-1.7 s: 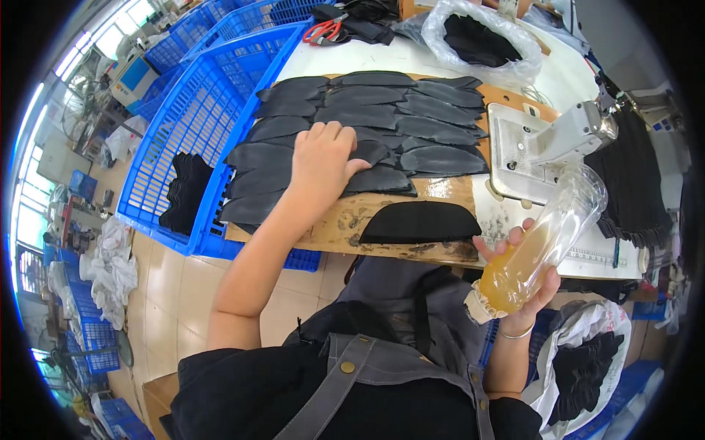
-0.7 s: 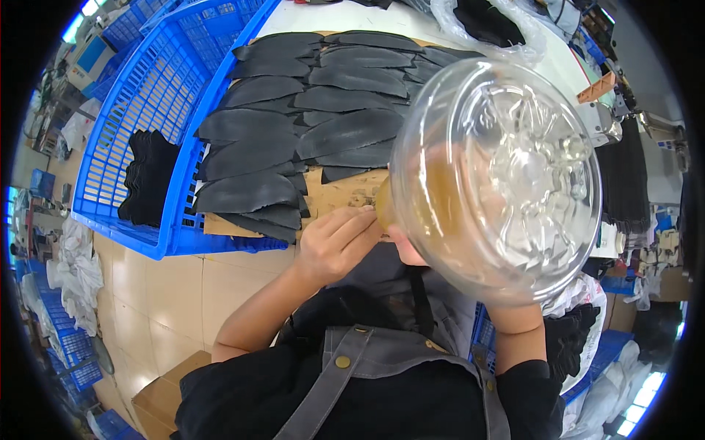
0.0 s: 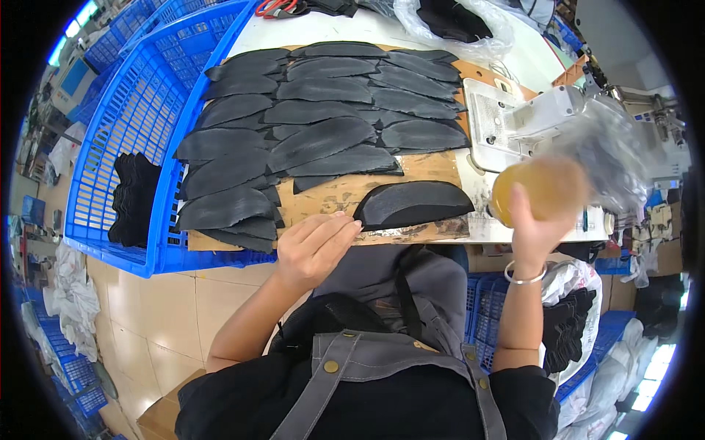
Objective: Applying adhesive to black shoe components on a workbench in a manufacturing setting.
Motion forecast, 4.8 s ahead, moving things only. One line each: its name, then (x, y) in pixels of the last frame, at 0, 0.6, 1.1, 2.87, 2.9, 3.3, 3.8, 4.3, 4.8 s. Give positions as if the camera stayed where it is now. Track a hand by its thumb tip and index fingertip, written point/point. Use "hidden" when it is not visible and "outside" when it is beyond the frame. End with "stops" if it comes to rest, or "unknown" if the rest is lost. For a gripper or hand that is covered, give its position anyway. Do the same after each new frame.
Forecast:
clear plastic glue bottle: (567, 176) (544, 171) (535, 196) (522, 206) (522, 206) (540, 208) (449, 150) (529, 159) (475, 187)
black curved shoe piece: (414, 205) (414, 205) (414, 205) (348, 155) (348, 155) (330, 159) stops
left hand: (347, 232)/(353, 224) (351, 233)/(347, 228) (451, 223)/(453, 176) (343, 169)/(335, 163) (343, 169)/(333, 162) (354, 220)/(354, 206) (350, 240)/(352, 226) stops
right hand: (511, 185)/(554, 155) (483, 199)/(521, 170) (547, 201)/(523, 176) (546, 230)/(505, 184) (545, 231)/(504, 184) (546, 234)/(528, 175) (367, 234)/(393, 137) (462, 191)/(502, 143) (385, 250)/(415, 161)

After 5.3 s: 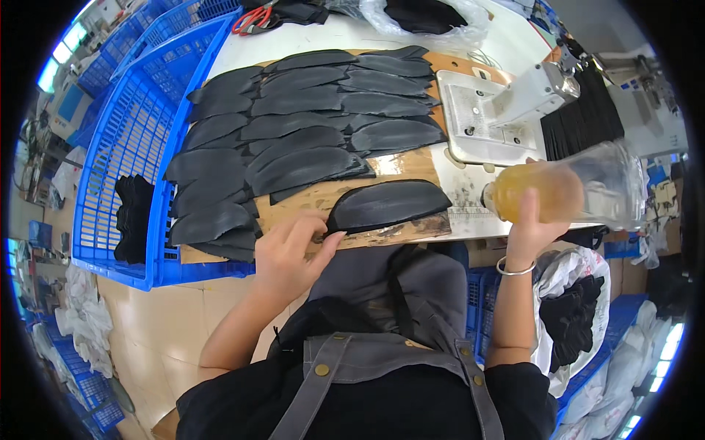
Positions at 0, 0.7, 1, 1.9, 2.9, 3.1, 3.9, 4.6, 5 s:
clear plastic glue bottle: (564, 191) (522, 186) (525, 192) (496, 188) (501, 189) (512, 177) (436, 135) (396, 197) (557, 181)
black curved shoe piece: (389, 205) (416, 196) (405, 190) (404, 54) (385, 54) stops
left hand: (336, 235)/(326, 228) (416, 213)/(418, 177) (407, 194)/(401, 179) (401, 52)/(391, 51) (356, 217)/(341, 212) (333, 236)/(332, 224) (328, 241)/(330, 230) (319, 246)/(319, 236) (349, 238)/(341, 212)
right hand: (529, 189)/(549, 162) (535, 192)/(509, 163) (540, 205)/(508, 166) (512, 216)/(469, 174) (522, 208)/(476, 168) (512, 204)/(488, 149) (362, 214)/(373, 158) (338, 245)/(368, 166) (536, 182)/(540, 157)

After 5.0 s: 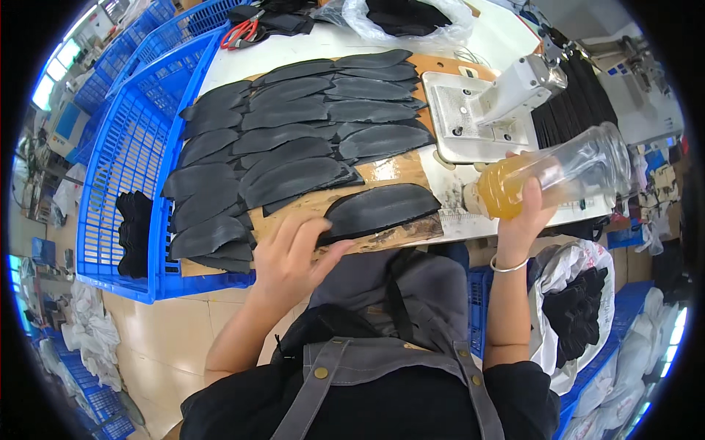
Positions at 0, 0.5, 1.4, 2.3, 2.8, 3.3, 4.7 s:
clear plastic glue bottle: (548, 176) (510, 180) (492, 192) (497, 200) (515, 185) (390, 158) (487, 171)
black curved shoe piece: (381, 209) (381, 209) (390, 194) (385, 75) (371, 77) stops
left hand: (341, 245)/(331, 220) (398, 232)/(397, 181) (391, 204)/(382, 192) (380, 83)/(375, 73) (321, 240)/(318, 229) (323, 252)/(322, 242) (319, 249)/(322, 238)
right hand: (526, 178)/(529, 153) (523, 186)/(496, 158) (507, 221)/(460, 172) (518, 221)/(473, 182) (500, 218)/(495, 157) (325, 238)/(329, 168) (420, 217)/(438, 171)

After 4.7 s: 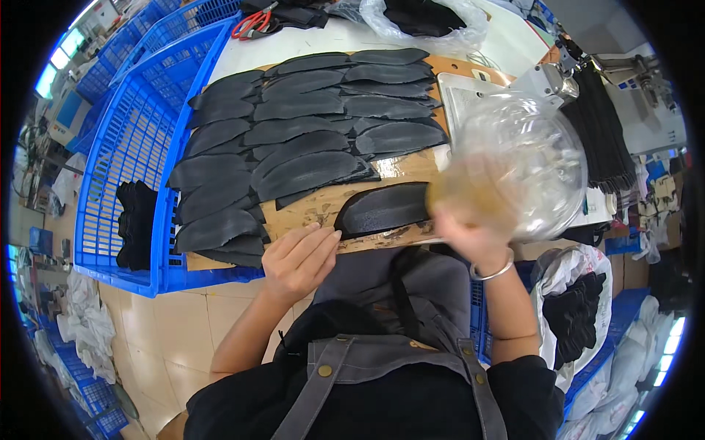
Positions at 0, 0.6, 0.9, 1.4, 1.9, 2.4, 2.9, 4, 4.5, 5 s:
clear plastic glue bottle: (507, 174) (530, 187) (531, 188) (510, 201) (506, 203) (515, 216) (539, 204) (539, 159) (475, 203) (528, 186)
black curved shoe piece: (388, 208) (388, 208) (416, 199) (413, 187) (331, 47) (414, 94) (401, 97) stops
left hand: (332, 244)/(337, 234) (423, 228)/(421, 178) (414, 213)/(415, 179) (407, 192)/(399, 184) (352, 52)/(339, 49) (411, 108)/(404, 101) (359, 206)/(353, 194) (334, 245)/(339, 233) (331, 248)/(335, 234) (417, 233)/(412, 191)
right hand: (438, 216)/(459, 171) (544, 193)/(517, 169) (545, 197)/(519, 165) (523, 228)/(478, 180) (523, 226)/(480, 180) (533, 239)/(491, 192) (527, 235)/(516, 169) (479, 173)/(531, 136) (389, 239)/(400, 176) (549, 188)/(524, 164)

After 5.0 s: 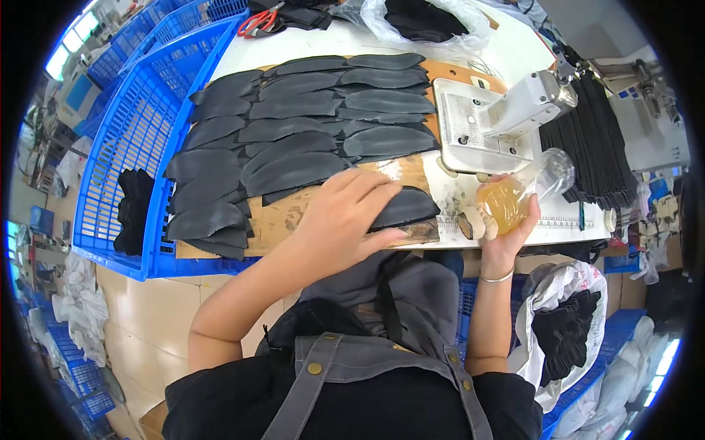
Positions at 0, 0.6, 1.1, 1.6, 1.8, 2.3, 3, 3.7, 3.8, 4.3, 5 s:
clear plastic glue bottle: (518, 196) (512, 198) (484, 202) (481, 204) (483, 202) (488, 206) (397, 179) (522, 170) (498, 202) (526, 173) (510, 187)
black curved shoe piece: (405, 206) (412, 204) (293, 141) (407, 122) (407, 121) (383, 121) stops
left hand: (396, 236)/(391, 194) (401, 212)/(400, 197) (271, 124)/(270, 122) (397, 122)/(392, 118) (398, 131)/(391, 122) (361, 176)/(350, 166) (318, 251)/(321, 234) (321, 246)/(322, 233) (319, 246)/(319, 232) (322, 243)/(319, 232) (404, 231)/(403, 184)
right hand: (539, 198)/(514, 173) (535, 211)/(502, 173) (503, 218)/(460, 182) (505, 217)/(461, 183) (507, 215)/(460, 184) (514, 222)/(467, 183) (321, 246)/(337, 159) (458, 182)/(504, 143) (422, 218)/(476, 151) (473, 191)/(514, 158) (529, 187)/(504, 168)

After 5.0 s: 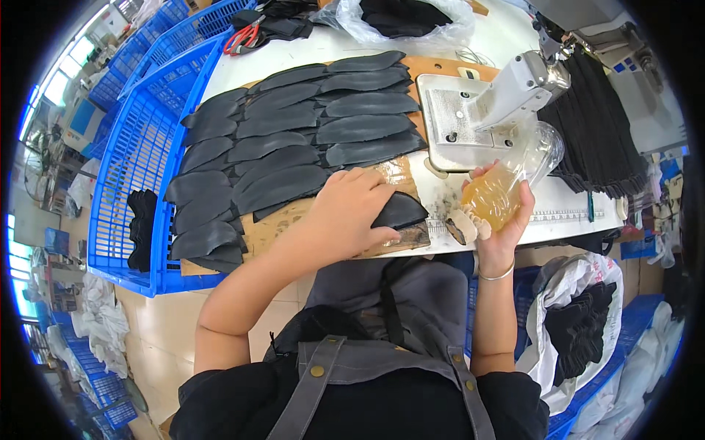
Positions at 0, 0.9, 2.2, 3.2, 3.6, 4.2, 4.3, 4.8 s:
clear plastic glue bottle: (507, 184) (482, 212) (471, 206) (380, 179) (407, 154) (397, 206) (389, 218) (538, 186)
black curved shoe piece: (399, 209) (388, 204) (390, 152) (360, 147) stops
left hand: (393, 238)/(390, 190) (382, 207)/(370, 200) (384, 171)/(376, 160) (309, 258)/(309, 245) (313, 257)/(314, 244) (314, 258)/(315, 244) (313, 260)/(314, 246) (340, 246)/(325, 226)
right hand: (527, 182)/(499, 164) (523, 233)/(462, 180) (498, 207)/(455, 185) (314, 247)/(304, 193) (341, 219)/(351, 155) (314, 260)/(332, 181) (320, 262)/(318, 194) (545, 192)/(529, 165)

